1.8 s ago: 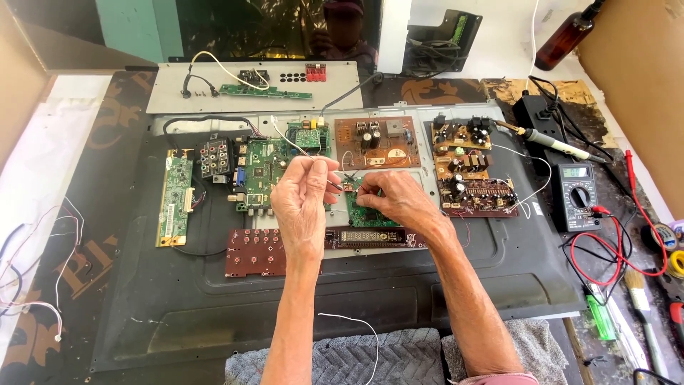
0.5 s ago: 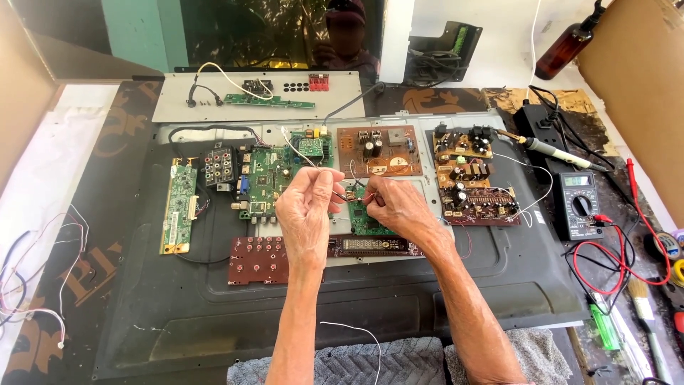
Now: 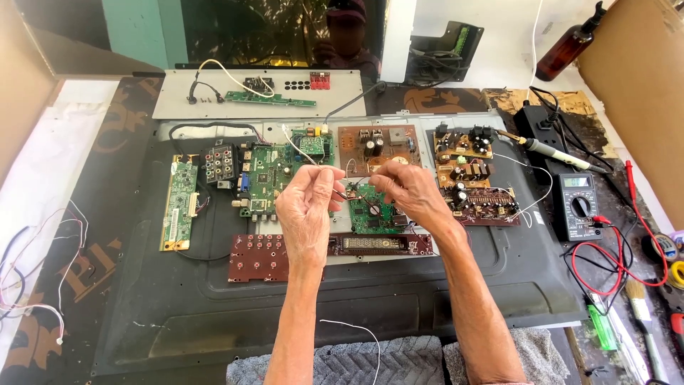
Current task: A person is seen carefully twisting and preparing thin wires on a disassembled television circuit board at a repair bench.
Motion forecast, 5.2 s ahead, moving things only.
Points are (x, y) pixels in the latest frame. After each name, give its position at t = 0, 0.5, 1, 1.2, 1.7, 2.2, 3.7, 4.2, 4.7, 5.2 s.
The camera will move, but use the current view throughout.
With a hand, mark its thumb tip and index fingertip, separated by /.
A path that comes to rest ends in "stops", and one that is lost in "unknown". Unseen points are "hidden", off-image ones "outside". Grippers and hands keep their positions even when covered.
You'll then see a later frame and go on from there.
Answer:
thin wire bundle with white connector: (327, 176) (327, 176) (330, 177) (330, 177) (353, 192) (359, 193) (365, 203) (357, 193) (329, 184) (325, 179)
left hand: (330, 171)/(343, 178) (330, 173)/(344, 177) (335, 173)/(348, 178) (335, 173)/(349, 178) (344, 188)/(356, 199) (354, 203)/(361, 217) (363, 209)/(363, 226) (354, 198)/(360, 210) (332, 177)/(342, 183) (327, 175)/(338, 178)
right hand: (371, 181)/(373, 188) (379, 192)/(366, 189) (366, 190)/(367, 185) (366, 186)/(369, 185) (374, 178)/(374, 183) (380, 176)/(374, 183) (412, 179)/(394, 176) (399, 180)/(392, 177) (369, 183)/(367, 181) (353, 210)/(351, 200)

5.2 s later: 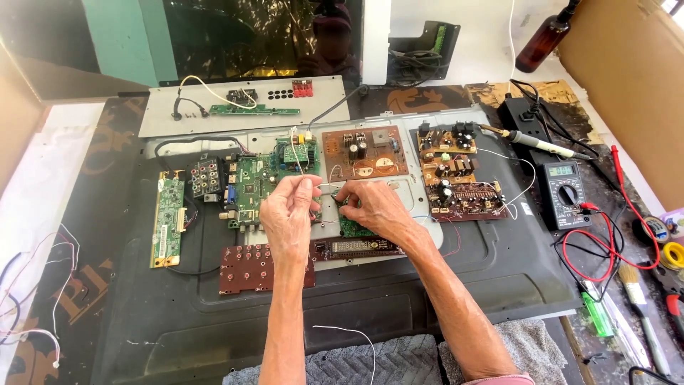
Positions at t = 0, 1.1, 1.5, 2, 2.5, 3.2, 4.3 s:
thin wire bundle with white connector: (308, 183) (327, 182) (359, 179) (351, 186) stops
left hand: (308, 179)/(321, 180) (326, 181)/(338, 184) (356, 194)/(365, 199) (348, 188)/(355, 186) (349, 189)/(350, 190) (355, 189)/(357, 192) (351, 189)/(349, 188)
right hand: (341, 211)/(338, 202) (359, 171)/(356, 159) (375, 154)/(372, 151) (352, 179)/(350, 177) (358, 175)/(356, 174) (352, 181)/(352, 174) (350, 184)/(352, 178)

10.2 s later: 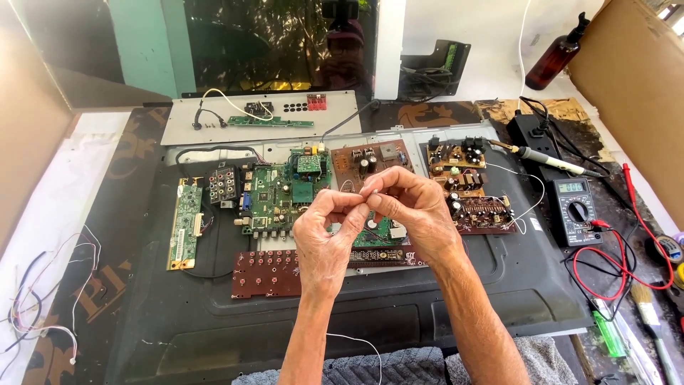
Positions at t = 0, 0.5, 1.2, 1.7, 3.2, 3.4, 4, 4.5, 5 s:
thin wire bundle with white connector: (366, 201) (363, 207) (362, 213) (357, 208) (353, 207) (353, 206) (353, 210) (382, 198) (379, 198)
left hand: (371, 203)/(365, 200) (355, 199)/(353, 182) (357, 199)/(360, 194) (353, 199)/(359, 190) (351, 196)/(354, 192) (349, 196)/(353, 193) (348, 198)/(349, 193) (382, 212)/(379, 195) (377, 212)/(377, 210)
right hand: (366, 197)/(366, 192) (366, 199)/(362, 179) (354, 213)/(354, 191) (356, 209)/(356, 207) (349, 212)/(352, 210) (350, 210)/(353, 208) (350, 214)/(354, 214) (381, 187)/(381, 184) (383, 182)/(386, 181)

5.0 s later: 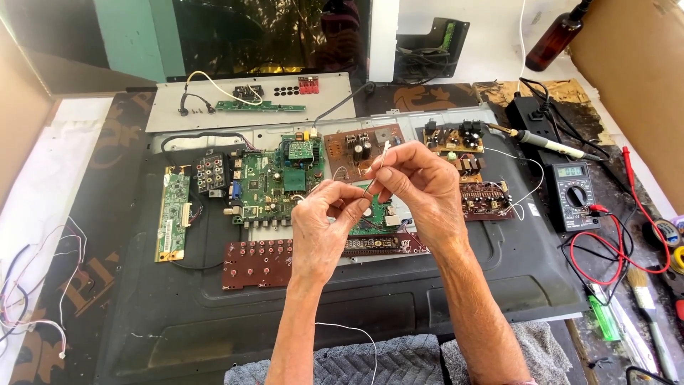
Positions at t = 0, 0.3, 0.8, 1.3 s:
thin wire bundle with white connector: (372, 184) (379, 177) (405, 160) (432, 143)
left hand: (371, 199)/(371, 196) (348, 206)/(360, 201) (332, 228)/(349, 221) (331, 237)/(348, 224)
right hand: (376, 167)/(380, 166) (385, 160)/(388, 159) (420, 139)/(420, 139) (468, 127)/(465, 128)

